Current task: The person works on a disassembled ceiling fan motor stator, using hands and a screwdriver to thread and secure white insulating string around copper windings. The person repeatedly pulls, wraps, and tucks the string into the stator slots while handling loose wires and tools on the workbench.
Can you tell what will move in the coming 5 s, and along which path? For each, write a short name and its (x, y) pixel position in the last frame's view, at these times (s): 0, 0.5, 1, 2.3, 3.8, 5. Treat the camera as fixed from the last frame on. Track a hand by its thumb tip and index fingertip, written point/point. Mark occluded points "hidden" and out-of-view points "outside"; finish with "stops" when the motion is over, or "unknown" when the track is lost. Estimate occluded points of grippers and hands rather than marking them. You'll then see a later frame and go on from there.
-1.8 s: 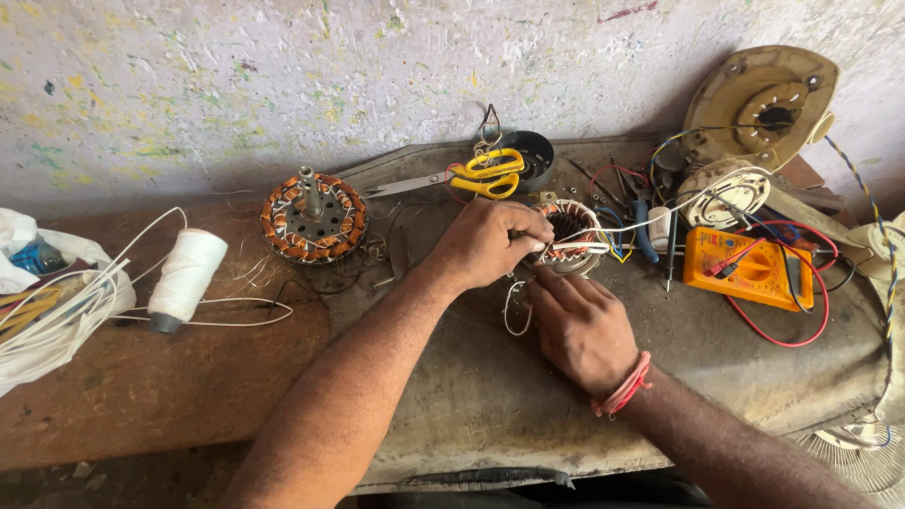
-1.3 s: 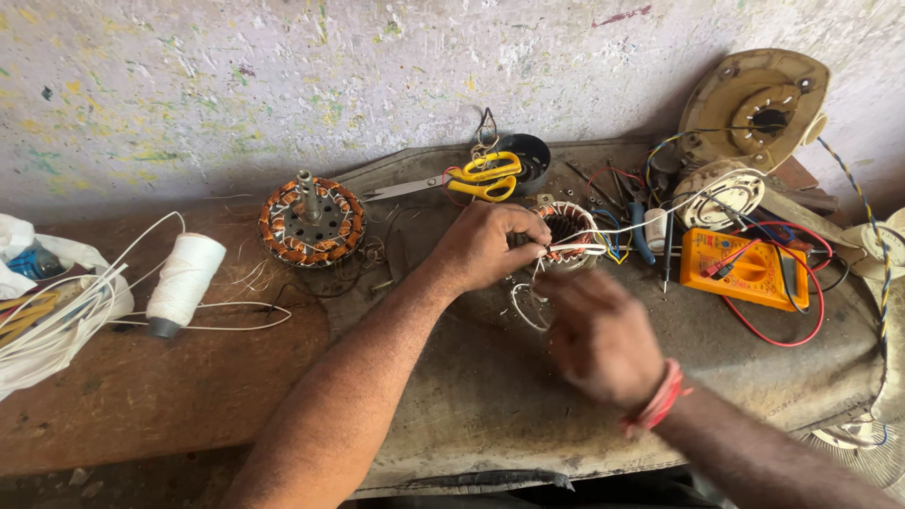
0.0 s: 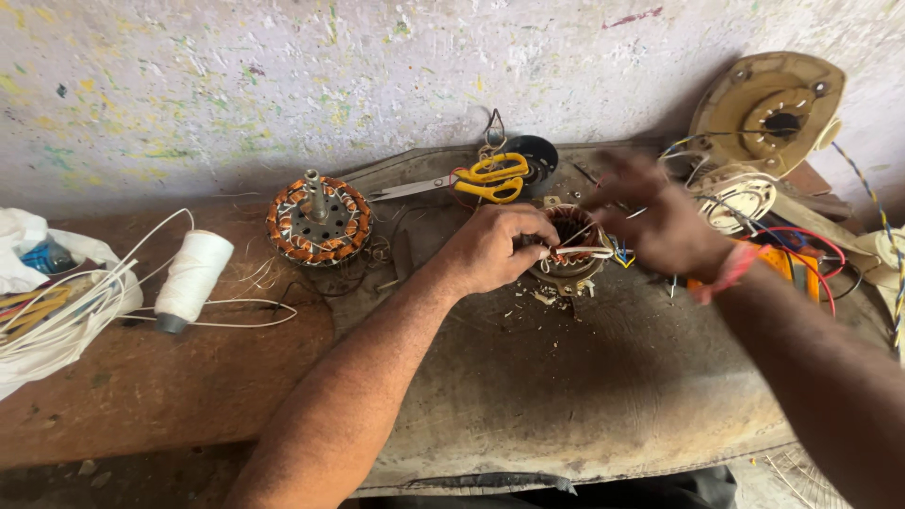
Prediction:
white binding string: (587, 226) (583, 221) (578, 225) (588, 231) (590, 206) (601, 196)
bundle of white-sleeved colored lead wires: (595, 252) (594, 252) (590, 257) (578, 259) (587, 259) (594, 255)
left hand: (547, 252)/(553, 241) (547, 252)/(554, 241) (547, 285)/(550, 250) (553, 262)/(547, 259) (550, 266)/(546, 258) (555, 257)/(549, 252)
right hand: (606, 206)/(597, 189) (609, 183)/(599, 188) (607, 145)/(595, 181) (584, 263)/(574, 241) (637, 158)/(636, 150) (625, 263)/(622, 248)

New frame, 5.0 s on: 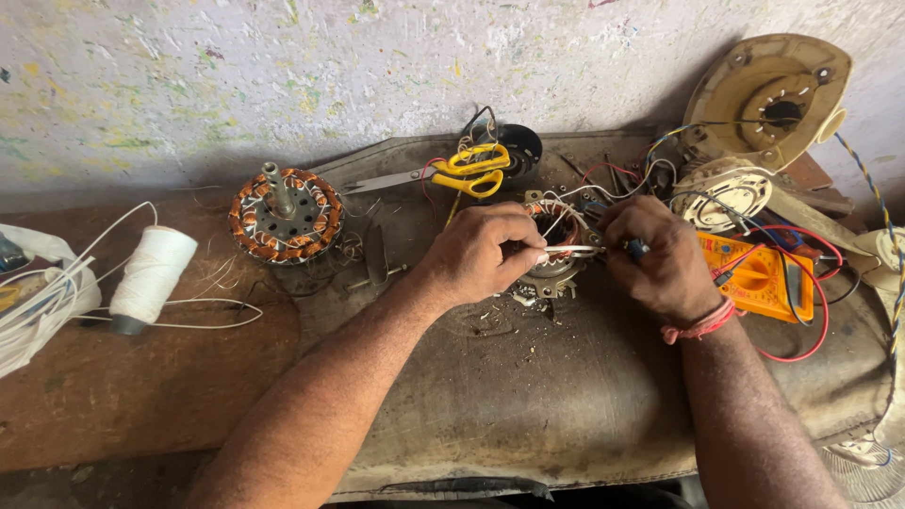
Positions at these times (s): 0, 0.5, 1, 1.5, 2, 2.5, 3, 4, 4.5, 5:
left hand: (542, 253)/(535, 247) (540, 250)/(533, 248) (539, 250)/(532, 246) (544, 247)/(538, 240) (546, 253)/(541, 239) (561, 259)/(544, 232) (566, 252)/(537, 246) (561, 251)/(532, 245) (555, 262)/(551, 245) (552, 255)/(538, 259)
right hand: (615, 259)/(612, 243) (597, 267)/(587, 247) (594, 265)/(596, 250) (600, 263)/(599, 252) (576, 263)/(562, 244) (560, 260)/(556, 241) (595, 242)/(586, 225) (579, 268)/(569, 240) stops

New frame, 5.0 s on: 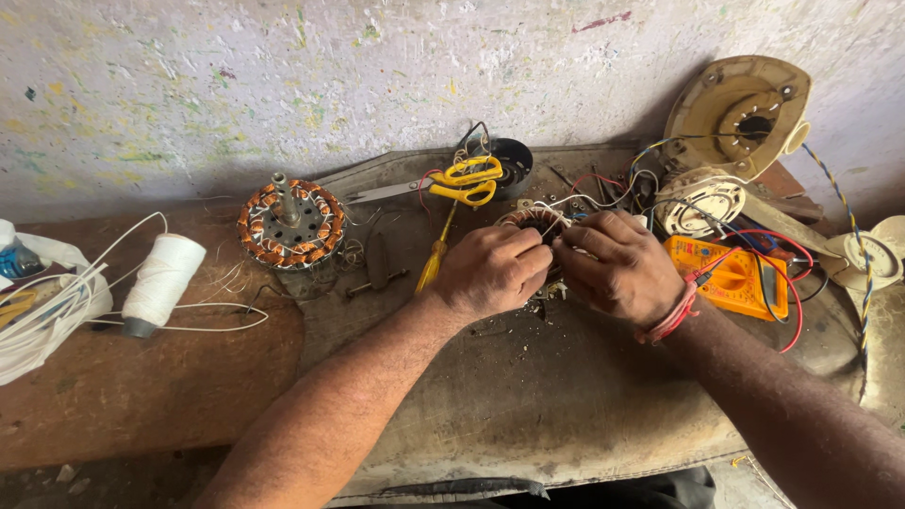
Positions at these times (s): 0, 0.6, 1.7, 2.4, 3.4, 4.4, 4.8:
bundle of white-sleeved colored lead wires: hidden (573, 252) (589, 248) (572, 225) (566, 242) (554, 256) (553, 256)
left hand: (544, 263)/(531, 266) (548, 265)/(538, 265) (551, 262)/(540, 262) (551, 260)/(541, 263) (554, 262)/(537, 271) (654, 444)/(671, 410) (560, 272)/(541, 247)
right hand: (572, 278)/(557, 246) (578, 266)/(578, 238) (613, 258)/(595, 236) (600, 166)/(606, 173) (570, 267)/(564, 251) (574, 274)/(560, 249) (571, 266)/(560, 249)

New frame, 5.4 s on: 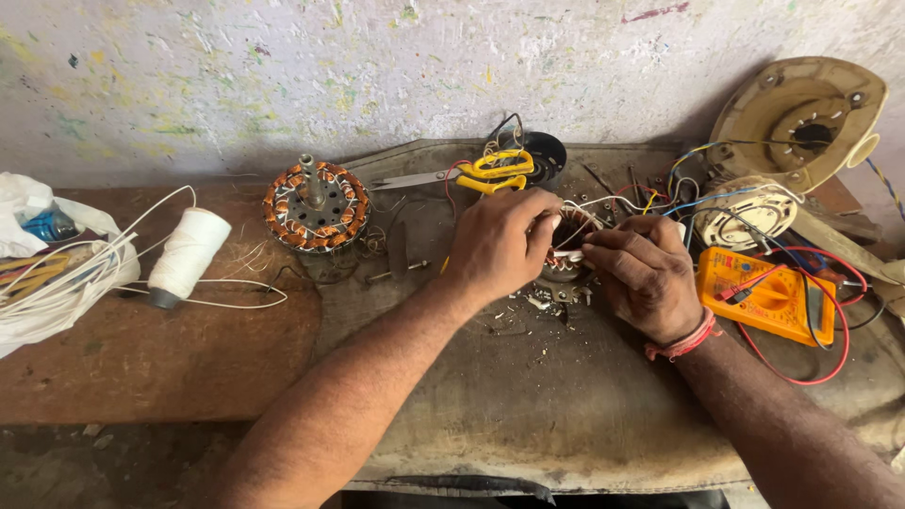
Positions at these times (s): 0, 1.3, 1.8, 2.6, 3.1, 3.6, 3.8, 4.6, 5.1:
white binding string: (583, 215) (615, 205) (581, 239) (552, 270) (481, 285) (465, 272) (466, 272) (523, 255) (522, 255)
left hand: (567, 227)/(563, 218) (749, 71)/(767, 54) unknown
right hand: (599, 264)/(585, 249) (587, 259)/(580, 244) (579, 258)/(577, 244) (579, 263)/(577, 244) stops

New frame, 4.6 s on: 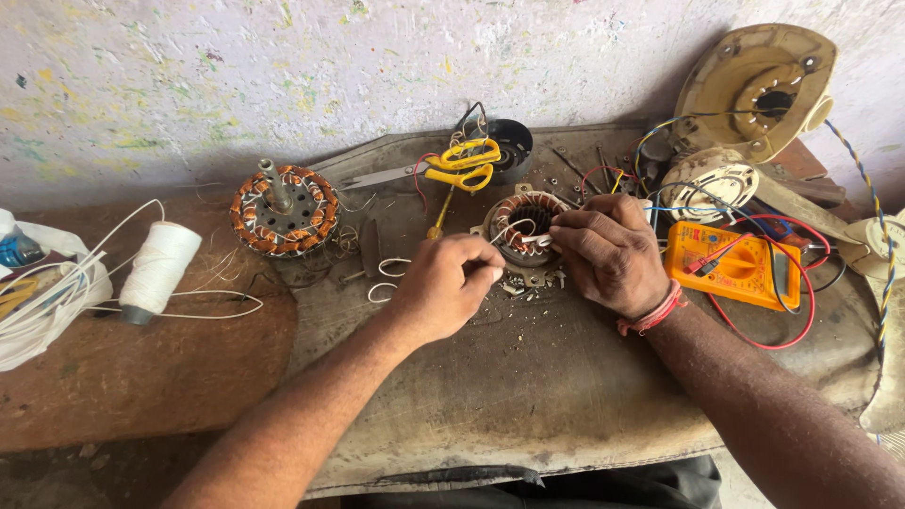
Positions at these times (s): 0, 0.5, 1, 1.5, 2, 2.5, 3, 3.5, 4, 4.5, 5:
white binding string: (498, 243) (497, 245) (498, 244) (501, 244) (508, 237) (513, 230) (512, 228) (505, 227) (509, 232) (514, 275) (518, 276)
left hand: (497, 270)/(495, 269) (490, 268)/(489, 266) (490, 264)/(488, 260) (494, 257)/(490, 256) (514, 257)/(503, 254) (530, 270)/(517, 245) (534, 270)/(515, 246) (493, 242)/(493, 222) (515, 230)/(515, 215) (508, 261)/(506, 252) (521, 249)/(514, 236)

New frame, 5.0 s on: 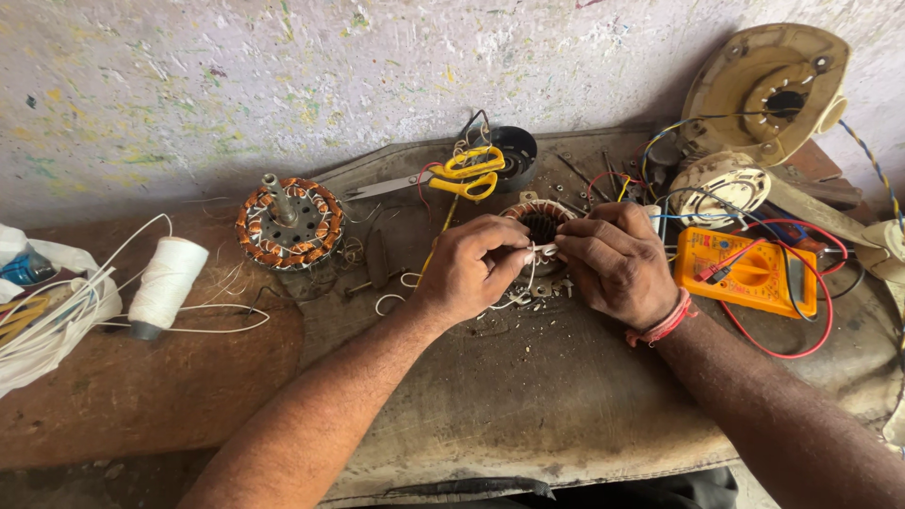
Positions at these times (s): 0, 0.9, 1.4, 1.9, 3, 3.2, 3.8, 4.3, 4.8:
white binding string: (525, 283) (493, 286) (488, 275) hidden (554, 307) (545, 346) (541, 334) stops
left hand: (527, 256)/(521, 243) (527, 234)/(533, 209) (543, 170)/(574, 169) unknown

